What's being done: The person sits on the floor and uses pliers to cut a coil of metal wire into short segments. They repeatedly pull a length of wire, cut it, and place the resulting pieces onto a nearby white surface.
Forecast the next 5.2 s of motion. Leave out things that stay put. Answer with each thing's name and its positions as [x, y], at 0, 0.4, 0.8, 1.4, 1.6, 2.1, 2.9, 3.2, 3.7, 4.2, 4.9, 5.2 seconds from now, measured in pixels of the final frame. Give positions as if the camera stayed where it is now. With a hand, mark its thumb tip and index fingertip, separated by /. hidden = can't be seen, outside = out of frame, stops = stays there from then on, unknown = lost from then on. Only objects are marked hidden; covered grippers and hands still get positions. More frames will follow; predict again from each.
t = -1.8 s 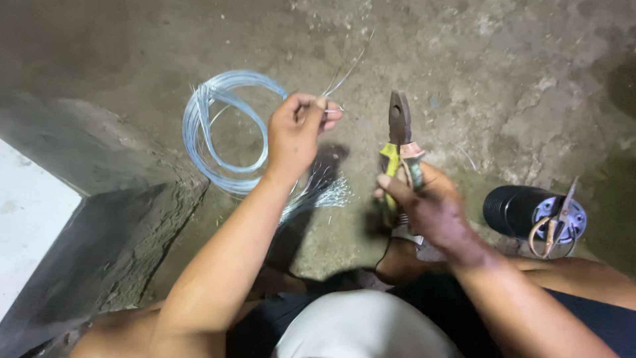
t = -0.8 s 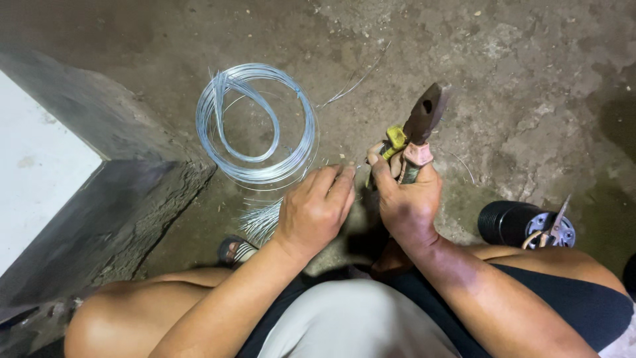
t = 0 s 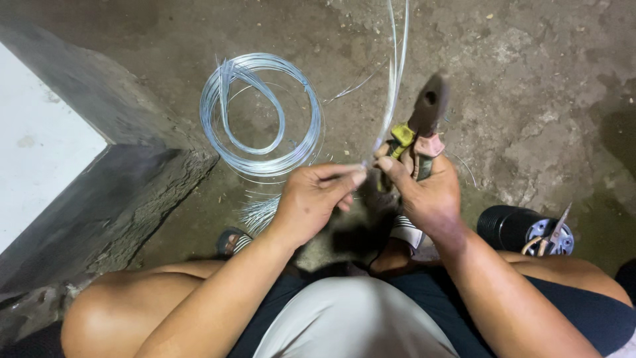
pliers with yellow and pink handles: [419, 135] [384, 191] [372, 195] [386, 197] [391, 203] [382, 199] [375, 198] stops
thin wire strands with hooked end: [394, 85] [388, 88] [394, 89] [405, 98] [406, 92] [393, 81] [383, 78] [376, 79] [370, 83] [384, 85] [381, 88] [367, 103]
left hand: [358, 180]/[362, 174] [326, 164]/[328, 146] [329, 167]/[329, 149] [330, 176]/[325, 173] [333, 177]/[343, 193] [340, 176]/[351, 185] [329, 169]/[345, 175] [326, 168]/[342, 176] [323, 169]/[341, 178] [326, 175]/[343, 188] [327, 175]/[324, 165] [323, 172]/[331, 168]
right hand: [389, 162]/[391, 148] [372, 209]/[368, 197] [363, 212]/[363, 198] [386, 217]/[388, 202] [385, 215]/[379, 209] [371, 217]/[368, 202] [366, 231]/[356, 218] [367, 224]/[358, 201] [366, 225]/[362, 210] [367, 228]/[361, 206] [373, 222]/[372, 214] [366, 225]/[362, 217]

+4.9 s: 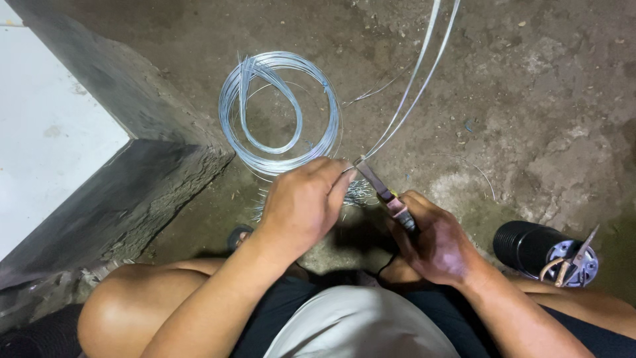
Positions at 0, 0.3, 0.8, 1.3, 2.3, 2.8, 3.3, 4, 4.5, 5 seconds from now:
thin wire strands with hooked end: [413, 89] [397, 105] [397, 120] [386, 139] [378, 135] [378, 137] [399, 126] [440, 98] [448, 106] [443, 105]
left hand: [352, 176]/[350, 165] [348, 173]/[356, 169] [347, 174]/[360, 180] [347, 176]/[363, 183] [347, 180]/[342, 167] [346, 180]/[343, 173] [343, 180]/[345, 175] [352, 179]/[357, 176] [352, 180]/[360, 183] [350, 171]/[358, 173]
right hand: [393, 226]/[393, 217] [386, 229]/[383, 220] [388, 230]/[383, 210] [389, 231]/[383, 205] [384, 231]/[382, 224] [379, 229]/[380, 207] [381, 228]/[380, 214] [379, 235]/[373, 216] [381, 232]/[379, 219] [392, 222]/[387, 216]

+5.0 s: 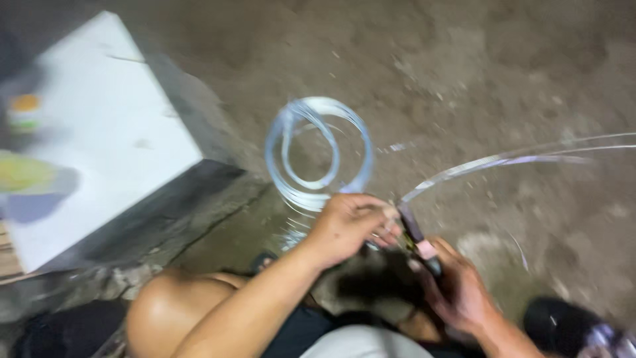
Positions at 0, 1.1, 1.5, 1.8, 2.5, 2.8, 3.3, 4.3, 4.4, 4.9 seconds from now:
pliers with yellow and pink handles: [422, 247] [392, 228] [386, 224] [441, 248] [441, 248] [441, 248] [441, 248] [441, 248] [443, 252] [449, 268]
thin wire strands with hooked end: [482, 163] [396, 147] [360, 140] [401, 175] [408, 194] [398, 180] [417, 172] [458, 157] stops
left hand: [389, 211]/[396, 214] [372, 191]/[378, 194] [352, 207]/[360, 189] [375, 218]/[381, 220] [370, 231]/[371, 230] [363, 224]/[366, 222] [342, 222]/[343, 221] [351, 187]/[352, 189] [349, 191]/[350, 192] [361, 196]/[361, 193]

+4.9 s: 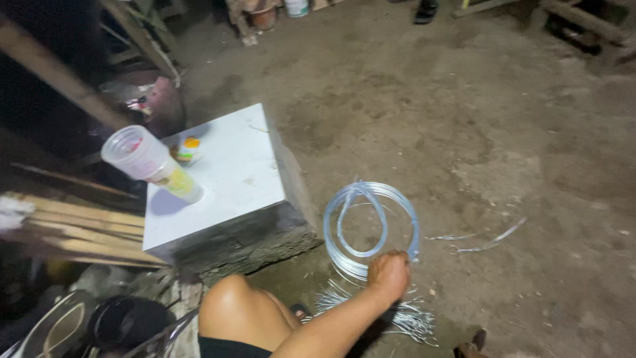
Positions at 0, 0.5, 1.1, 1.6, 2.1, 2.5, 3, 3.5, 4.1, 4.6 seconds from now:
pliers with yellow and pink handles: [475, 346] [531, 330] [468, 255] [453, 261] [438, 263] [399, 278] [398, 275] [400, 280] [397, 283] [391, 280]
thin wire strands with hooked end: [408, 259] [400, 232] [510, 245] [493, 255] [450, 232] [501, 236] [498, 241] [495, 239] [503, 255] [501, 270]
left hand: [405, 266]/[406, 264] [411, 237]/[411, 234] [426, 285]/[432, 279] [419, 304]/[428, 302] [399, 272]/[401, 260] [390, 271]/[397, 253] [386, 273]/[396, 253] [395, 274]/[392, 257] [387, 271]/[395, 282] [393, 279]/[401, 287]
right hand: [445, 309]/[442, 319] [542, 318]/[521, 311] [457, 280]/[472, 271] [453, 293]/[464, 283] [457, 311]/[469, 302] [422, 345]/[423, 328] [417, 342]/[422, 331] [422, 343]/[429, 338] [426, 344]/[431, 333] [417, 338]/[420, 332]

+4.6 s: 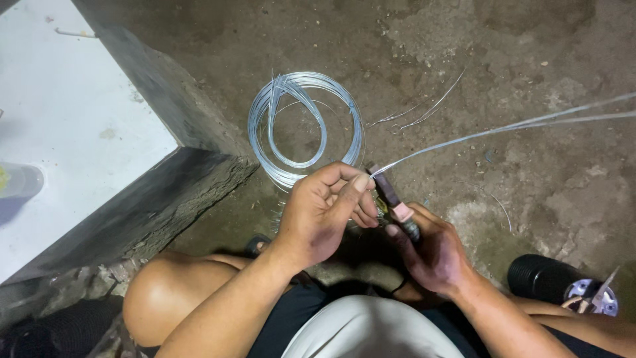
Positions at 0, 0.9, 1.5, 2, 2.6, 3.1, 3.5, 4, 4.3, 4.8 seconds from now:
thin wire strands with hooked end: [482, 133] [472, 130] [404, 150] [429, 133] [436, 134] [432, 99] [425, 99] [427, 101] [403, 104] [399, 116]
left hand: [364, 183]/[372, 188] [356, 180]/[361, 187] [352, 177]/[363, 186] [351, 183]/[361, 191] [356, 177]/[357, 173] [348, 186]/[346, 166] [347, 183]/[344, 176] [347, 183]/[346, 176] [350, 181]/[351, 177] [352, 180]/[358, 181]
right hand: [391, 228]/[391, 220] [385, 233]/[387, 224] [384, 233]/[383, 223] [386, 233]/[381, 214] [389, 229]/[388, 216] [381, 234]/[377, 222] [381, 234]/[379, 222] stops

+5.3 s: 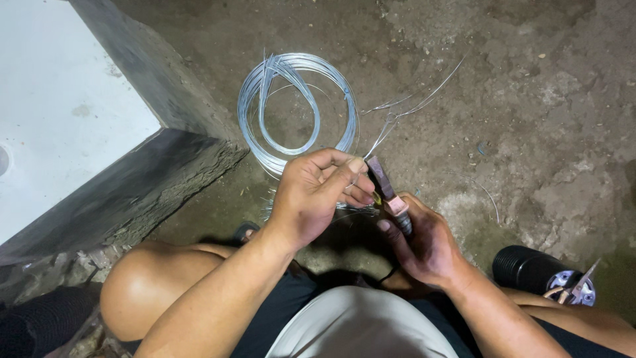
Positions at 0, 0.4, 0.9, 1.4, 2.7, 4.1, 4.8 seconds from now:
pliers with yellow and pink handles: [394, 203] [390, 203] [392, 206] [391, 198] hidden [415, 209] [415, 209]
thin wire strands with hooked end: [381, 137] [382, 140] [385, 142] [378, 141] [429, 142] [398, 155] [440, 111]
left hand: [356, 167]/[365, 170] [351, 166]/[362, 173] [350, 169]/[362, 176] [349, 168]/[362, 171] [384, 190]/[388, 192] [367, 186]/[342, 162] [338, 146]/[315, 111]
right hand: [384, 225]/[383, 214] [381, 224]/[379, 211] [385, 222]/[380, 208] [386, 217]/[384, 204] [398, 171]/[387, 170] [393, 161]/[388, 163] [431, 115]/[431, 126]

